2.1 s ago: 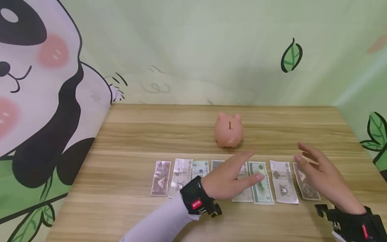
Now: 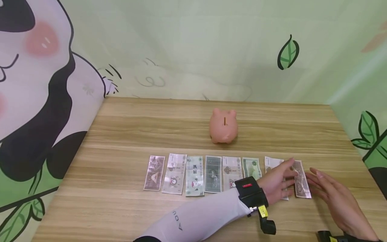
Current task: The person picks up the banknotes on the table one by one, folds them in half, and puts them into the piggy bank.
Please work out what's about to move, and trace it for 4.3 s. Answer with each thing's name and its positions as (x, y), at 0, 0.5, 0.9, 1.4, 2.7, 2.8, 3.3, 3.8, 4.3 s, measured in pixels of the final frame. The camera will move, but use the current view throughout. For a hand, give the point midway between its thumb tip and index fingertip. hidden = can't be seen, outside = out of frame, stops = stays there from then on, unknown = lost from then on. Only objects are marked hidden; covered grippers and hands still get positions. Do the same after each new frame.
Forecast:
purple-brown banknote: (301, 179) (302, 176) (299, 176) (287, 175) (260, 178) (258, 179) (250, 177) (234, 160) (225, 151)
left hand: (284, 159) (280, 156) (274, 155) (264, 155) (243, 160) (241, 159) (234, 159) (222, 150) (210, 141)
right hand: (302, 167) (305, 165) (302, 164) (289, 164) (261, 160) (260, 161) (251, 160) (234, 156) (225, 148)

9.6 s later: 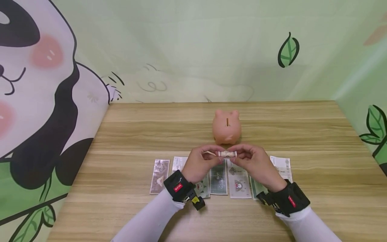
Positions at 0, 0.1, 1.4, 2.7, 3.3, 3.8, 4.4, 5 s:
purple-brown banknote: (227, 154) (227, 154) (226, 158) (227, 155) (247, 140) (247, 124) (231, 122) (228, 120)
left hand: (220, 152) (220, 153) (219, 162) (215, 157) (220, 152) (230, 137) stops
right hand: (224, 153) (225, 153) (221, 157) (227, 156) (246, 140) (245, 120) (229, 114) (221, 117)

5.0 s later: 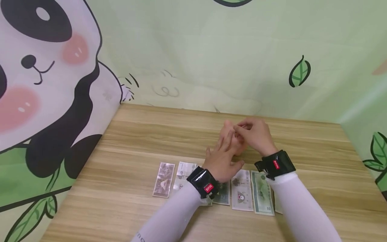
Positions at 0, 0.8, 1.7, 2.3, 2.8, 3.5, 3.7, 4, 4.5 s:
right hand: (230, 126) (231, 130) (232, 133) (233, 134) (228, 141) (198, 170) (191, 168) (183, 166) (177, 169)

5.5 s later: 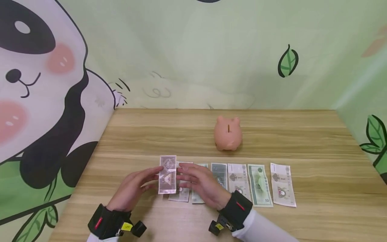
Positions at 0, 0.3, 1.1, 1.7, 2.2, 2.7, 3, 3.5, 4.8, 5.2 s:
purple-brown banknote: (167, 175) (190, 165) (230, 150) (230, 150) (228, 148) (227, 155) (227, 153) stops
left hand: (159, 163) (180, 155) (219, 141) (219, 148) (218, 146) stops
right hand: (181, 164) (200, 156) (231, 144) (230, 146) (230, 146) (227, 146) (228, 144) (229, 144) (225, 146) (225, 145)

